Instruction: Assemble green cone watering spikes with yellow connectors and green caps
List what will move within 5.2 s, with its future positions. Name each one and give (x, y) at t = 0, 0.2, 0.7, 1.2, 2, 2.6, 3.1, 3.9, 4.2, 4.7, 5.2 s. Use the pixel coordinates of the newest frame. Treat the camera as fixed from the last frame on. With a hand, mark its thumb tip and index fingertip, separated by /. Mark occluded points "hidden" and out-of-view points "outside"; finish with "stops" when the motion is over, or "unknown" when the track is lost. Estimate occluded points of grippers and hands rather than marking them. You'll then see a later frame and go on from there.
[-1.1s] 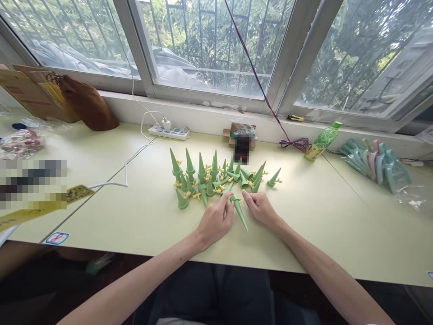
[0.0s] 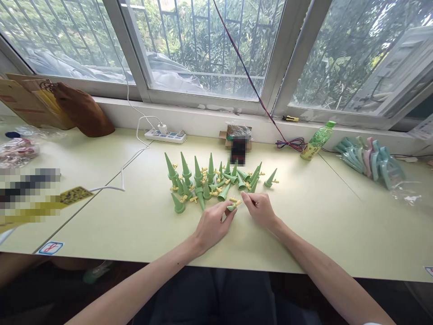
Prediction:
green cone spike with yellow valve: (231, 208) (229, 203) (239, 191) (245, 193) (244, 192) (246, 193) stops
green cone spike with yellow valve: (201, 199) (201, 199) (201, 199) (201, 199) (201, 199) (201, 199) (201, 199) hidden hidden (213, 206) (217, 201)
left hand: (235, 212)/(235, 206) (234, 206)/(232, 206) (245, 193)/(237, 201) (249, 198)/(242, 204) (250, 195)/(245, 201) (249, 198)/(249, 194) (258, 225)/(248, 232) (210, 194)/(208, 181) (216, 187)/(215, 193) (214, 188)/(210, 193) (215, 193)/(213, 193)
right hand: (243, 193)/(256, 206) (244, 196)/(259, 208) (256, 190)/(267, 207) (258, 180)/(261, 181) (266, 179)/(271, 191) (262, 178)/(264, 184) (270, 185)/(269, 186) (225, 204)/(220, 192) (229, 198)/(223, 196) (234, 192)/(230, 190) (237, 189)/(233, 186)

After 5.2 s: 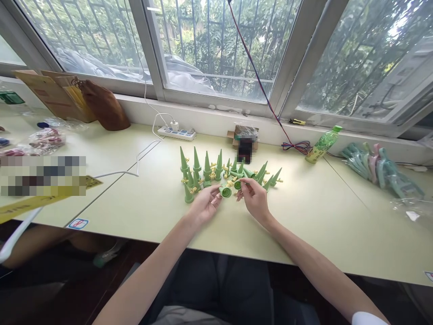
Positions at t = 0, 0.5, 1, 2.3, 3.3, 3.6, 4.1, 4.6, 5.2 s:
green cone spike with yellow valve: (225, 192) (222, 192) (220, 205) (220, 210) stops
green cone spike with yellow valve: (238, 185) (237, 187) (228, 190) (229, 184) hidden hidden hidden hidden hidden
green cone spike with yellow valve: hidden hidden hidden (212, 189) (215, 201) (223, 192) (222, 193) hidden hidden
left hand: (222, 187)/(220, 186) (221, 188)/(218, 187) (222, 188)/(221, 190) (211, 199)/(210, 185) (208, 206)/(220, 198) (192, 190)/(183, 184) (183, 184)/(182, 184) (192, 188)/(191, 192) (191, 178)/(190, 178)
right hand: (243, 184)/(239, 182) (242, 187)/(237, 185) (235, 194)/(230, 192) (230, 189)/(225, 181) (218, 203)/(209, 196) (222, 196)/(218, 189) (225, 195)/(221, 190) (202, 180)/(199, 173) (205, 170)/(210, 179)

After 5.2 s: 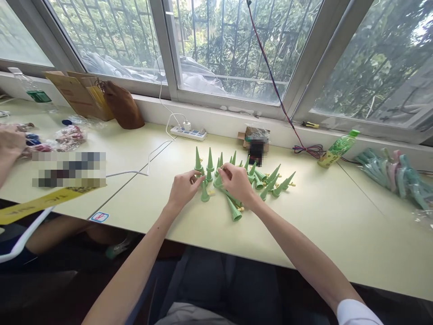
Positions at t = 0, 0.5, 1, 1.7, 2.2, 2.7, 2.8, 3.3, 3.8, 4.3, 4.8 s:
green cone spike with yellow valve: (201, 178) (194, 177) (185, 179) (200, 186) stops
pair of green cone spikes: (204, 162) (204, 162) (204, 162) (204, 162) (204, 162) (199, 157) (198, 157) (197, 154) (200, 153) (194, 155) (189, 159)
green cone spike with yellow valve: (233, 160) (233, 160) (233, 160) (233, 160) (230, 162) (227, 164) (228, 163) (230, 159) (230, 160) (236, 144) (238, 167)
left hand: (203, 177)/(202, 177) (191, 169)/(189, 175) (185, 174)/(177, 179) (197, 177)/(197, 183) (214, 169)/(208, 159) (211, 159)/(209, 158) (210, 157)/(208, 156) (210, 153)/(206, 154) (214, 153)/(211, 154) (202, 146)/(203, 150) (190, 153)/(196, 150)
right hand: (219, 170)/(223, 179) (219, 178)/(225, 186) (220, 178)/(225, 185) (224, 167)/(225, 176) (216, 160)/(217, 152) (225, 154)/(226, 159) (228, 152)/(228, 157) (231, 148)/(232, 153) (231, 149)/(232, 153) (239, 132)/(241, 136) (242, 155)/(246, 159)

